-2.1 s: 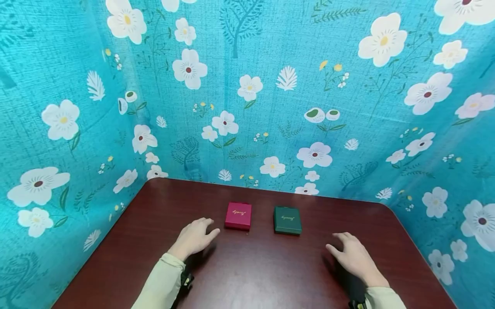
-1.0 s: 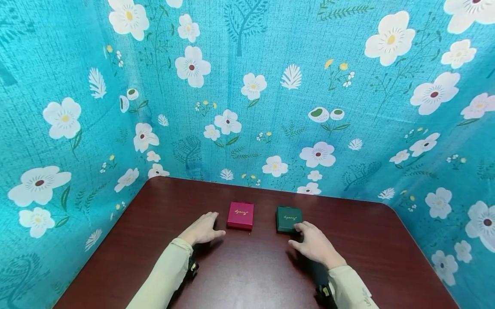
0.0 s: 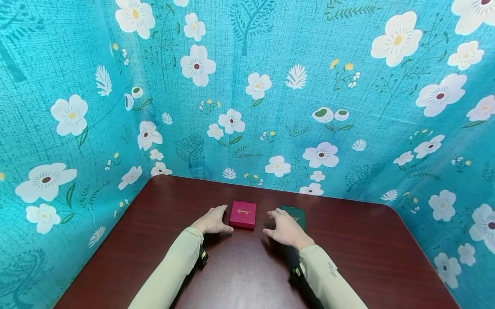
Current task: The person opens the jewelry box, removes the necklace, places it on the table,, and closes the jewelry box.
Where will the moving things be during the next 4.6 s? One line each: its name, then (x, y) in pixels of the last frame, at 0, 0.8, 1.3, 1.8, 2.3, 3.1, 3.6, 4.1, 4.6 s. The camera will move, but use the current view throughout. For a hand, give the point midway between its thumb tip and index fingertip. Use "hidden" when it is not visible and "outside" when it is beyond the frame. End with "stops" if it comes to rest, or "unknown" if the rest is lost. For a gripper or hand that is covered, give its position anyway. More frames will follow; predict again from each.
red jewelry box lid: (244, 213) (244, 213) (243, 213) (243, 214) (245, 216) (252, 224) (256, 229) (260, 232) (263, 234)
red jewelry box base: (242, 226) (242, 226) (242, 225) (242, 226) (244, 229) (251, 240) (256, 246) (260, 250) (263, 253)
left hand: (234, 218) (237, 216) (237, 216) (238, 217) (238, 220) (244, 228) (248, 234) (252, 235) (258, 238)
right hand: (270, 223) (258, 214) (255, 214) (254, 216) (257, 218) (264, 227) (269, 232) (273, 234) (276, 236)

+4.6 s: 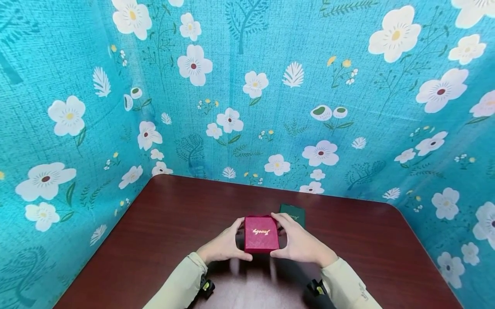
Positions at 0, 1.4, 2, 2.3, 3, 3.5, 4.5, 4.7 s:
red jewelry box lid: (261, 233) (265, 237) (265, 236) (266, 237) (270, 236) (279, 232) (307, 244) (313, 250)
red jewelry box base: (261, 251) (264, 255) (264, 256) (265, 257) (263, 258) (260, 243) (258, 237) (259, 237)
right hand: (274, 235) (276, 242) (276, 242) (277, 243) (280, 241) (289, 237) (319, 251) (324, 256)

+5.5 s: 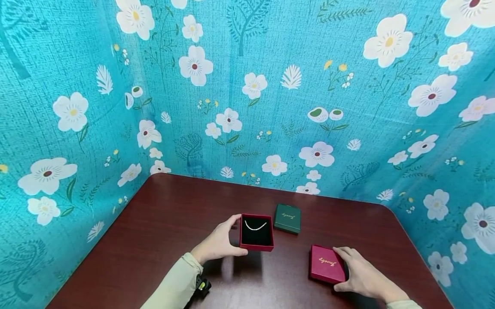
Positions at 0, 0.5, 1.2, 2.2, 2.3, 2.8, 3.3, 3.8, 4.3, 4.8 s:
red jewelry box base: (257, 233) (258, 231) (257, 235) (254, 247) (253, 249) stops
black foam insert: (256, 233) (257, 232) (257, 235) (256, 247) (255, 249) stops
silver necklace: (255, 228) (256, 227) (256, 231) (255, 244) stops
left hand: (250, 233) (251, 233) (250, 234) (251, 246) (251, 248) (248, 252) stops
right hand: (337, 269) (342, 272) (339, 271) (302, 251) (296, 250) (279, 249) (272, 248) (266, 245) stops

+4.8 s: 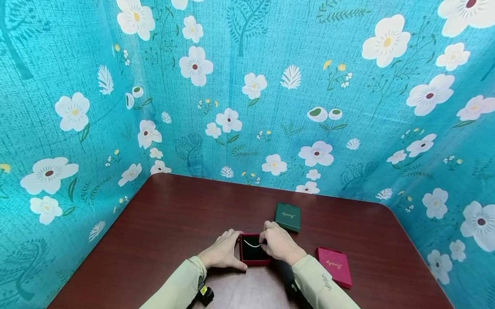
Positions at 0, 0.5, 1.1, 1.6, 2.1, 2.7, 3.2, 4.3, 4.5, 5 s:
silver necklace: (253, 245) (253, 245) (253, 242) (254, 241) (254, 242) (253, 242) (255, 243) (256, 239) stops
left hand: (250, 252) (250, 251) (250, 253) (251, 252) (250, 252) (250, 251) (250, 251) (250, 248) (250, 241) (250, 241)
right hand: (265, 246) (266, 246) (267, 243) (267, 241) (266, 240) (266, 239) (265, 238) (266, 235) stops

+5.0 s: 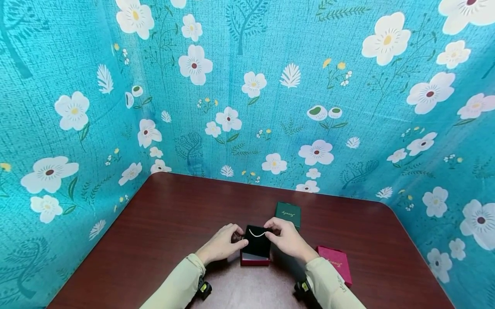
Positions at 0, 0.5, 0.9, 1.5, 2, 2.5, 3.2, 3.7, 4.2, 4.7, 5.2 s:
silver necklace: (257, 235) (257, 233) (257, 232) (255, 231) (254, 229) (254, 228) (256, 225) (257, 223) stops
right hand: (268, 232) (269, 230) (268, 231) (264, 233) (262, 235) (262, 233) (264, 227) (265, 224) (269, 219) stops

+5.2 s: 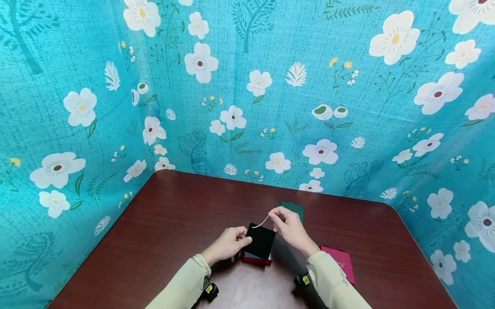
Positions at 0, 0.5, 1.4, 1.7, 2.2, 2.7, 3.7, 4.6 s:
black foam insert: (260, 241) (261, 242) (263, 245) (263, 246) (263, 245) (264, 247) stops
silver necklace: (265, 221) (266, 222) (267, 223) (266, 219) (266, 215) (268, 213) (273, 216) (279, 215)
right hand: (273, 216) (274, 218) (275, 218) (274, 214) (274, 209) (276, 205) (285, 204) (295, 202)

